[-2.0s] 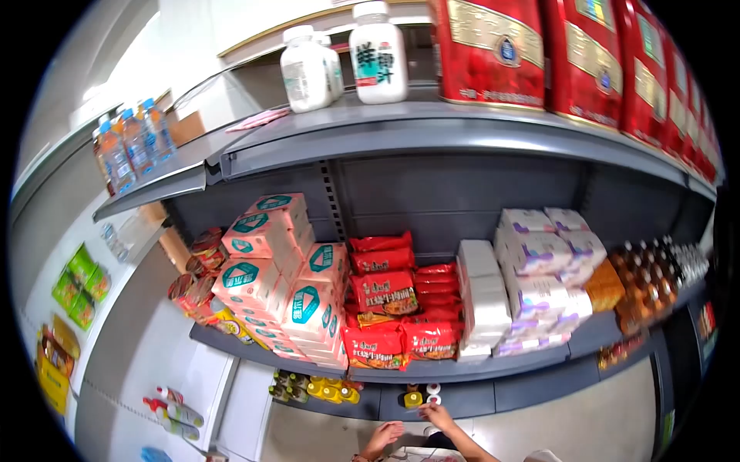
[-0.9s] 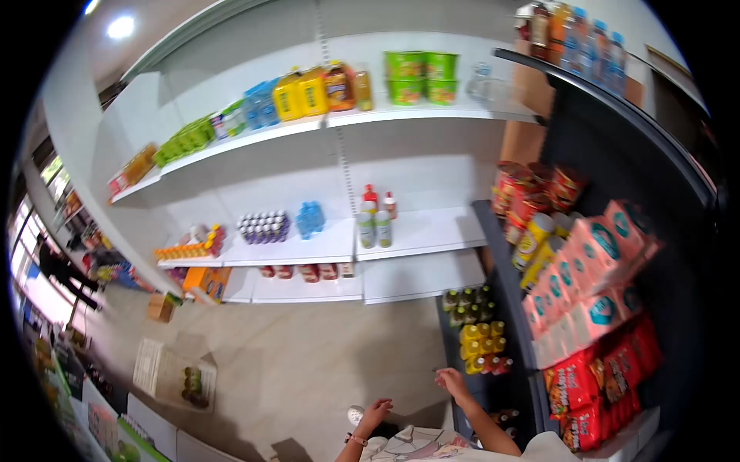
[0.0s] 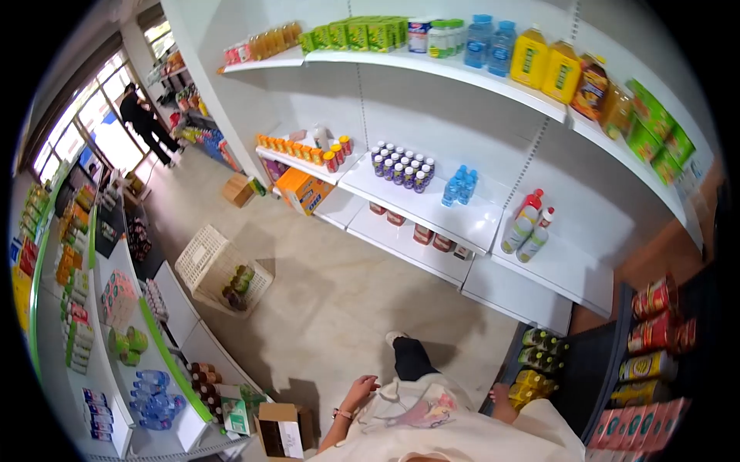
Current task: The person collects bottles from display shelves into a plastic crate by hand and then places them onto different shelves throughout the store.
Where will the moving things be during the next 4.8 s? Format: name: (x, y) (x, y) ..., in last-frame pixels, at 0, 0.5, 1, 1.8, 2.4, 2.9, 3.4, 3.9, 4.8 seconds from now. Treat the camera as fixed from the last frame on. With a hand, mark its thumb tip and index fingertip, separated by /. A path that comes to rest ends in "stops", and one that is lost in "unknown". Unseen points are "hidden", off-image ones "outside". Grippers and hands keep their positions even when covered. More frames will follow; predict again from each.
white bottle with green cap: hidden hidden (86, 338) (86, 338) (86, 338) (86, 338) (86, 336) (107, 324) (181, 306)
left hand: (372, 376)/(375, 376) (325, 352)/(328, 350) (312, 383)/(315, 382) (254, 368)/(259, 368) (204, 355)/(210, 357) (90, 303)/(88, 305) (76, 314)/(70, 317) (92, 300)/(89, 300) (164, 295)/(165, 292)
right hand: (493, 382)/(492, 384) (432, 255)/(433, 258) (352, 288)/(356, 291) (272, 289)/(277, 291) (213, 282)/(218, 283) (186, 295)/(189, 298) (127, 299)/(129, 302) (104, 310)/(98, 305) (173, 302)/(172, 296)

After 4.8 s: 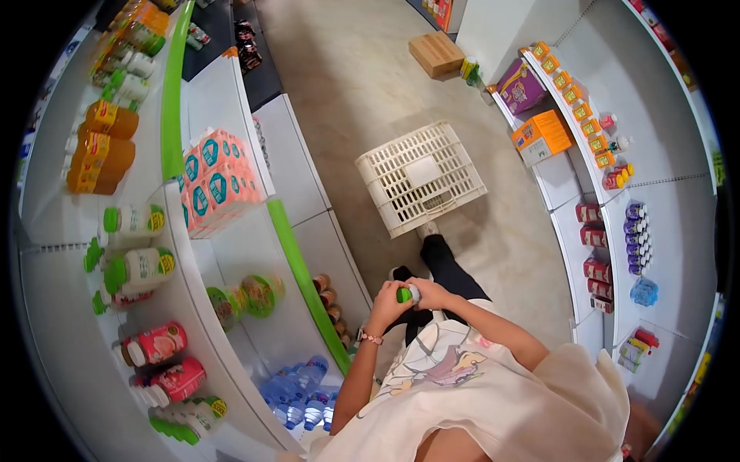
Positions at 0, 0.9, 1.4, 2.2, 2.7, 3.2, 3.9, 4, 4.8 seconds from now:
white bottle with green cap: (408, 295) (370, 164) (377, 149) stops
white bottle with green cap: (206, 416) (206, 416) (206, 416) (206, 416) (206, 416) (206, 416) (199, 423) (201, 421) (403, 207)
left hand: (412, 303)/(406, 288) (377, 159)/(367, 161) (375, 136)/(372, 139) (368, 136)/(369, 139) (367, 167)/(367, 170) (316, 310)/(313, 305) (204, 455)/(189, 455) (209, 459)/(193, 458) (395, 206)/(390, 200)
right hand: (417, 309)/(407, 287) (382, 150)/(375, 151) (380, 136)/(378, 133) (380, 136)/(377, 140) (425, 164)/(422, 167) (423, 213)/(417, 202) (210, 442)/(178, 429) (212, 442)/(182, 426) (405, 211)/(397, 193)

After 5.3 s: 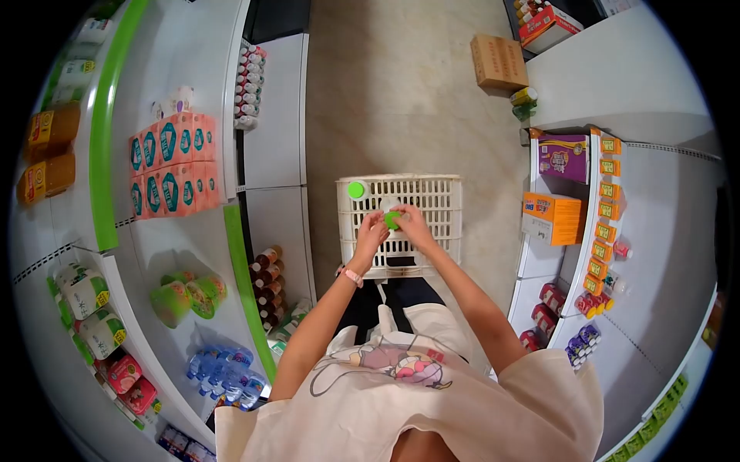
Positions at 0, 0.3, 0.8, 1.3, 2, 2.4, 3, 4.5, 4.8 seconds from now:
white bottle with green cap: (392, 215) (400, 195) (396, 191) (394, 195) (394, 195) (394, 195) (394, 195) (415, 179) (426, 193)
white bottle with green cap: hidden hidden hidden hidden (145, 423) (164, 433) (338, 336) (393, 190) (395, 190)
left hand: (382, 222)/(383, 214) (390, 193)/(391, 187) (368, 222)/(370, 216) (313, 298)/(314, 291) (162, 458)/(151, 444) outside/(163, 461) (324, 372)/(326, 357) (394, 197)/(396, 178) (390, 203)/(385, 178)
right hand: (395, 218)/(394, 210) (403, 188)/(398, 186) (405, 175)/(401, 177) (391, 256)/(396, 251) (160, 453)/(148, 455) (174, 456)/(159, 456) (324, 363)/(326, 346) (410, 187)/(414, 172) (420, 200)/(427, 183)

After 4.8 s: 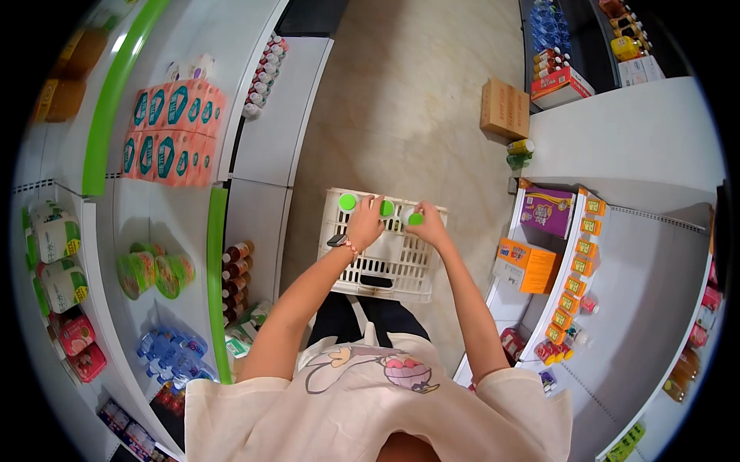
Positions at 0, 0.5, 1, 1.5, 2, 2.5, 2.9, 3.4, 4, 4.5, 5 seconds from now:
white bottle with green cap: (79, 369) (79, 369) (79, 369) (79, 369) (83, 372) (179, 437) (293, 355) (381, 302) (385, 270) (343, 248) (344, 237)
left hand: (380, 222)/(381, 197) (358, 257)/(353, 238) (292, 304)/(282, 292) (184, 414)/(177, 398) (78, 385)/(70, 384) outside/(157, 458) (293, 391)/(279, 377) (387, 306)/(387, 295) (388, 261)/(392, 261) (339, 243)/(342, 243) (334, 238)/(336, 233)
right hand: (408, 225)/(419, 210) (418, 216)/(428, 207) (431, 225)/(442, 229) (221, 376)/(220, 366) (104, 407)/(85, 393) (191, 455)/(167, 434) (297, 368)/(300, 342) (395, 313)/(390, 305) (396, 267)/(392, 262) (352, 243)/(345, 244) (355, 234)/(348, 228)

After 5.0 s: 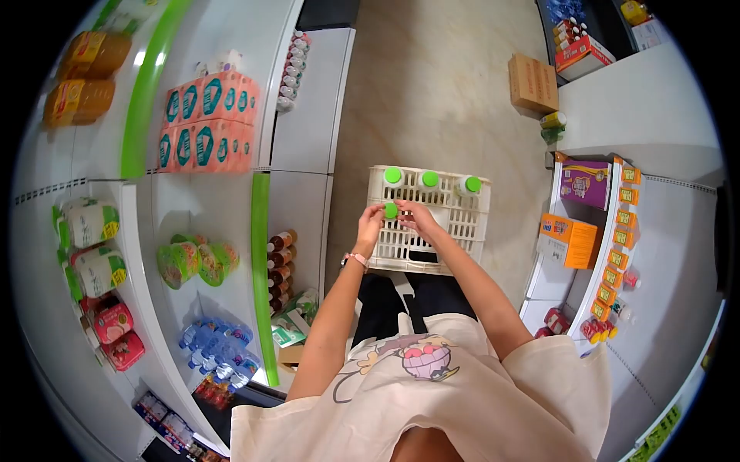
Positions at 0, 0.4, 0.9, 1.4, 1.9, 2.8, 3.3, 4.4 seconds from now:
white bottle with green cap: (107, 353) (107, 353) (107, 353) (110, 355) (121, 373) (373, 284) (430, 234) (424, 221)
left hand: (382, 212)/(383, 207) (350, 286)/(354, 281) (180, 426)/(174, 415) (104, 362)/(97, 364) (115, 384)/(110, 387) (379, 297)/(371, 283) (425, 227)/(429, 226) (304, 320)/(310, 311)
right hand: (402, 206)/(395, 201) (400, 240)/(401, 246) (196, 395)/(190, 395) (129, 387)/(112, 375) (139, 398)/(122, 385) (385, 298)/(378, 289) (440, 228)/(432, 227) (331, 303)/(331, 299)

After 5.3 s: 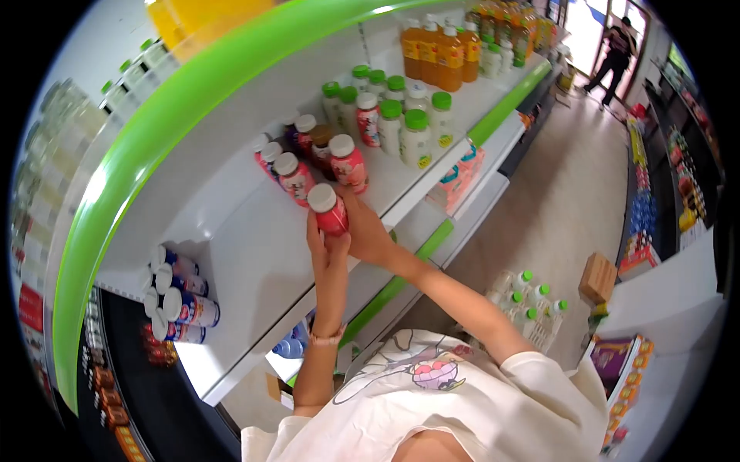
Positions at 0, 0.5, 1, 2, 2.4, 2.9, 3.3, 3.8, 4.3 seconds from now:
pink bottle with white cap: (328, 210) (463, 301) (516, 306) (546, 330) stops
light pink bottle with white cap: (348, 164) (348, 164) (348, 164) (348, 164) (348, 164) (348, 164) (348, 164) (346, 166) (391, 208)
left hand: (347, 234)/(323, 204) (473, 305)/(467, 283) (535, 311)/(531, 293) (551, 339)/(547, 326) (554, 331)/(551, 321) (525, 327)/(523, 328) (476, 262)/(477, 259) (334, 173)/(331, 156) (387, 210)/(393, 192)
right hand: (327, 241)/(336, 189) (463, 317)/(469, 285) (526, 319)/(535, 296) (560, 329)/(555, 326) (566, 329)/(560, 324) (531, 347)/(524, 347) (469, 285)/(455, 281) (354, 151)/(350, 133) (417, 207)/(408, 190)

